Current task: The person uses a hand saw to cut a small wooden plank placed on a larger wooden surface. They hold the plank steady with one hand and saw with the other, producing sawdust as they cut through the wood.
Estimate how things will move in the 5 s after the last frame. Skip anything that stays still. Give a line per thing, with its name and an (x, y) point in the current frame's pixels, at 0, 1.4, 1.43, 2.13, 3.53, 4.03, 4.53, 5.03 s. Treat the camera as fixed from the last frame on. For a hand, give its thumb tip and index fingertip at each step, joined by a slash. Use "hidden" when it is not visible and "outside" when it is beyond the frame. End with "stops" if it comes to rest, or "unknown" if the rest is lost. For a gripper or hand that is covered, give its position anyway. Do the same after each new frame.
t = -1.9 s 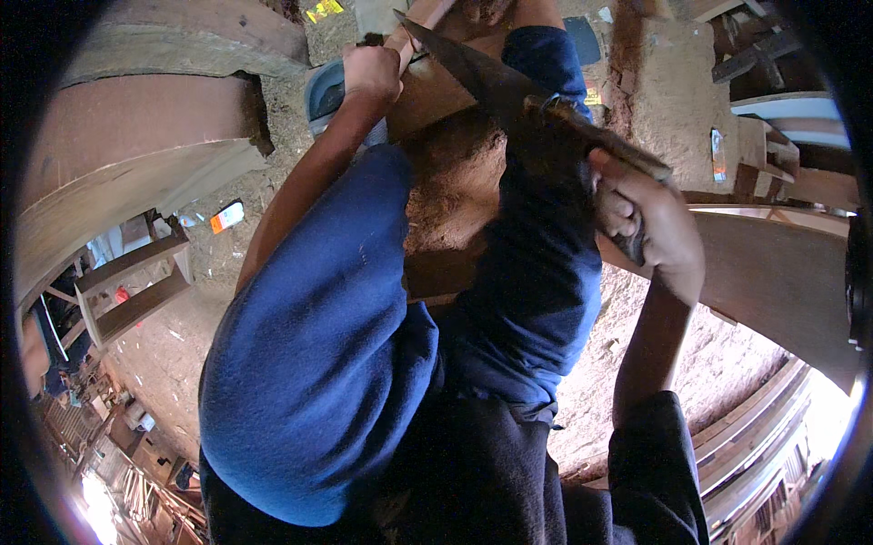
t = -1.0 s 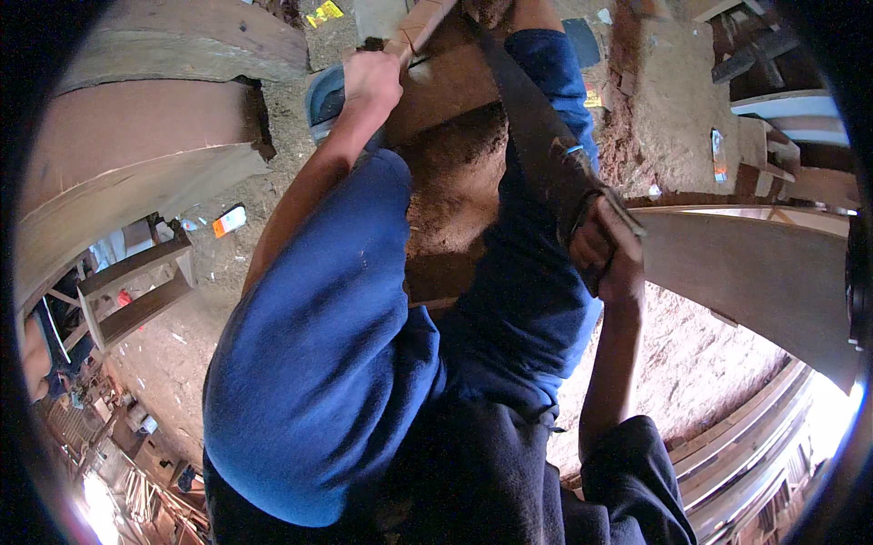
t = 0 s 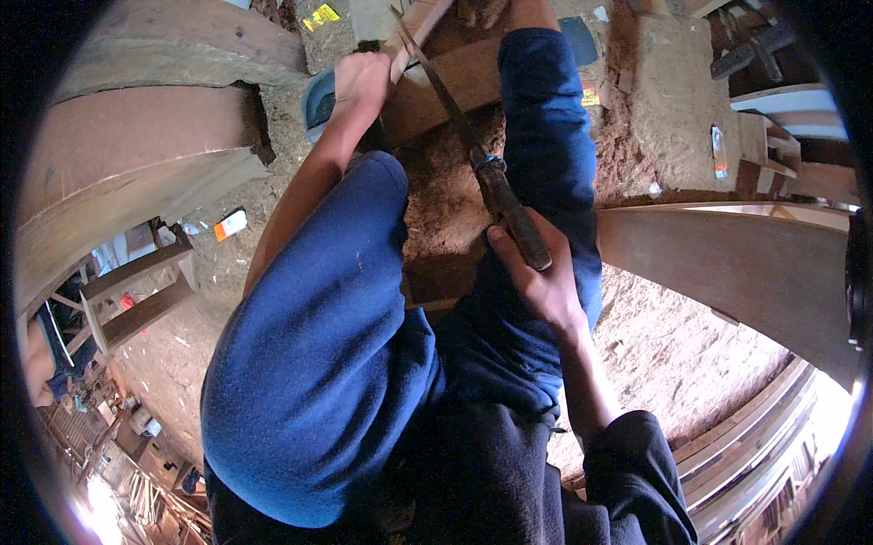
hand saw with dark wooden handle: (483, 158) (479, 155) (476, 155) (481, 176) (473, 178) (468, 181) (479, 212) (494, 235)
right hand: (495, 233)/(502, 237) (492, 230)/(497, 226) (491, 229)/(495, 223) (489, 243)/(494, 242) (481, 253)/(482, 254) (468, 256)/(471, 258) (481, 278)/(480, 275) (489, 295)/(489, 287)

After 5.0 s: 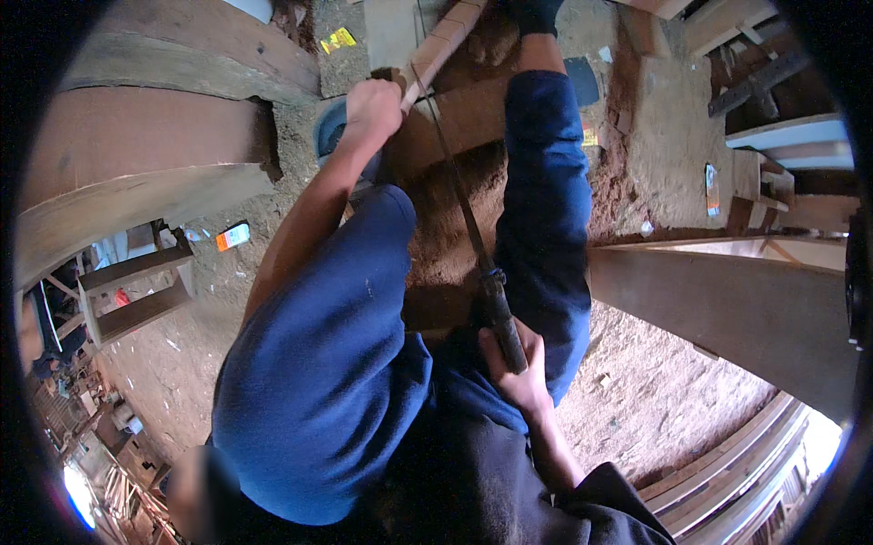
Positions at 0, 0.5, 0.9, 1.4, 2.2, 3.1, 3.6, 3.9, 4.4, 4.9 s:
hand saw with dark wooden handle: (488, 270) (478, 252) (476, 255) (468, 235) (469, 244) (463, 252) (481, 250) (485, 256) (480, 249) (483, 243)
right hand: (480, 326)/(481, 319) (478, 314)/(479, 311) (471, 315)/(472, 312) (469, 307)/(471, 302) (470, 311)/(473, 310) (470, 320)/(475, 321) (474, 315)/(479, 319) (479, 320)/(482, 322) (476, 308)/(482, 312) (482, 311)/(483, 305)

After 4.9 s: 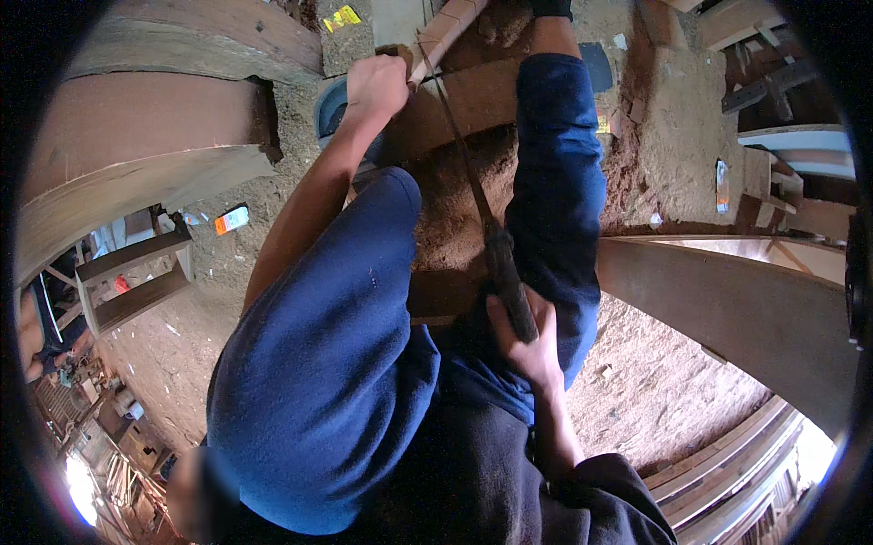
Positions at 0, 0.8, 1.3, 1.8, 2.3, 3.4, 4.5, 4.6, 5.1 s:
hand saw with dark wooden handle: (494, 232) (497, 244) (483, 219) (483, 204) (482, 215) (483, 235) (474, 246) (485, 254) (482, 232)
right hand: (491, 302)/(491, 296) (486, 306)/(485, 302) (485, 292)/(484, 289) (482, 282)/(481, 279) (477, 291)/(478, 287) (479, 300)/(482, 300) (468, 321)/(474, 315) (478, 322)/(483, 322) (477, 290)/(482, 296)

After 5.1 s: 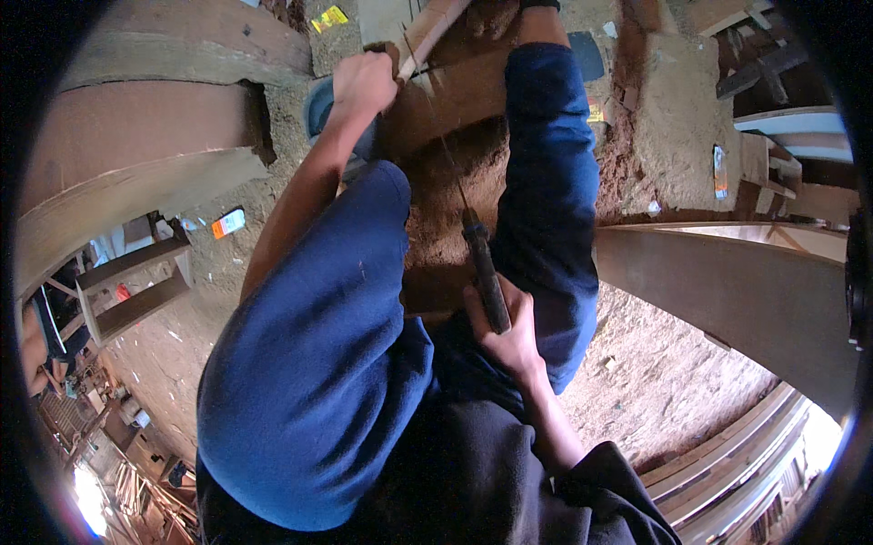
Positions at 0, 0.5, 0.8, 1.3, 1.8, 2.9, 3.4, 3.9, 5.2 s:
hand saw with dark wooden handle: (472, 222) (464, 208) (483, 224) (485, 246) (483, 232) (488, 234) (489, 231) (475, 216) (478, 215)
right hand: (469, 281)/(476, 287) (465, 274)/(466, 270) (482, 287)/(482, 277) (483, 320)/(485, 314) (488, 299)/(492, 302) (485, 297)/(487, 292) (489, 293)/(490, 295) (477, 287)/(481, 289) (484, 284)/(486, 289)

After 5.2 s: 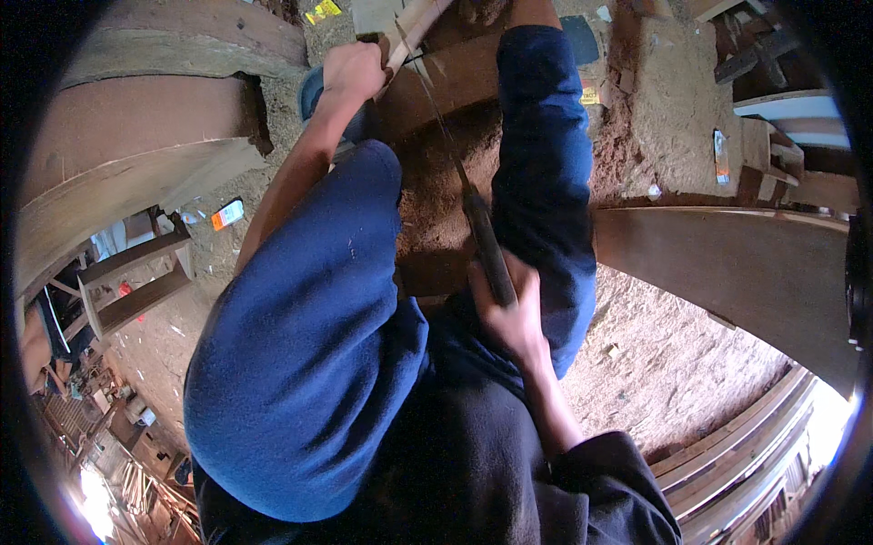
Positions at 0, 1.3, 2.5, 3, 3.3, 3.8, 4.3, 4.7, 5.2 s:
hand saw with dark wooden handle: (471, 196) (463, 166) (460, 174) (453, 156) (460, 194) (453, 156) (452, 172) (454, 167) (466, 200)
left hand: (382, 66)/(376, 63) (383, 69)/(369, 64) (381, 73)/(370, 69) (379, 68)/(366, 67) (372, 64)/(366, 62) (383, 71)/(362, 66) stops
right hand: (478, 266)/(480, 272) (474, 244)/(476, 245) (470, 249)/(470, 246) (460, 231)/(465, 234) (467, 263)/(469, 263) (457, 235)/(463, 243) (451, 247)/(460, 252) (458, 247)/(465, 252) (464, 267)/(468, 264)

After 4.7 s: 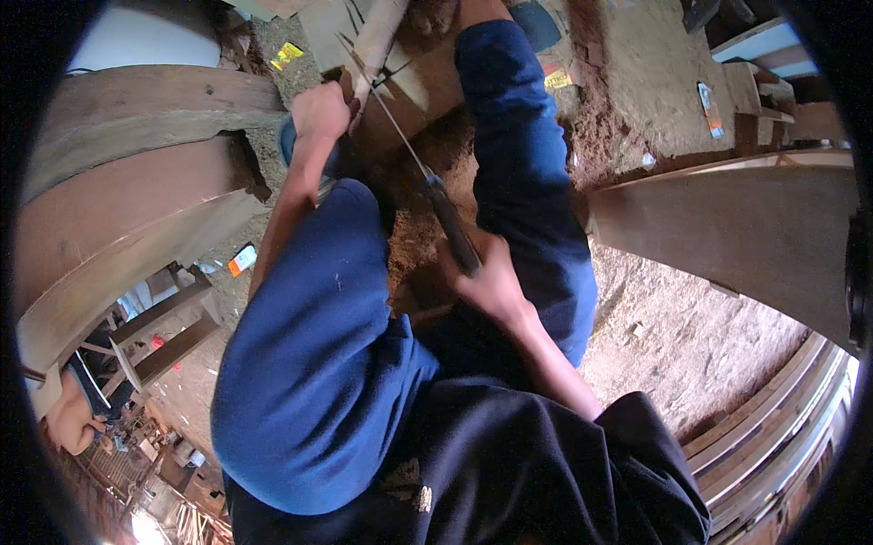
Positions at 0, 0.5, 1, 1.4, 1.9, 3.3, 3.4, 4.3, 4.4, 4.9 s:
hand saw with dark wooden handle: (432, 183) (449, 213) (455, 238) (454, 233) (449, 209) (440, 186) (458, 221) (463, 243) (445, 214) (433, 176)
right hand: (450, 259)/(459, 262) (458, 278)/(462, 274) (461, 296)/(466, 292) (461, 292)/(469, 296) (457, 274)/(464, 276) (456, 258)/(457, 256) (467, 281)/(467, 278) (465, 299)/(465, 286) (456, 285)/(459, 281) (449, 252)/(455, 255)

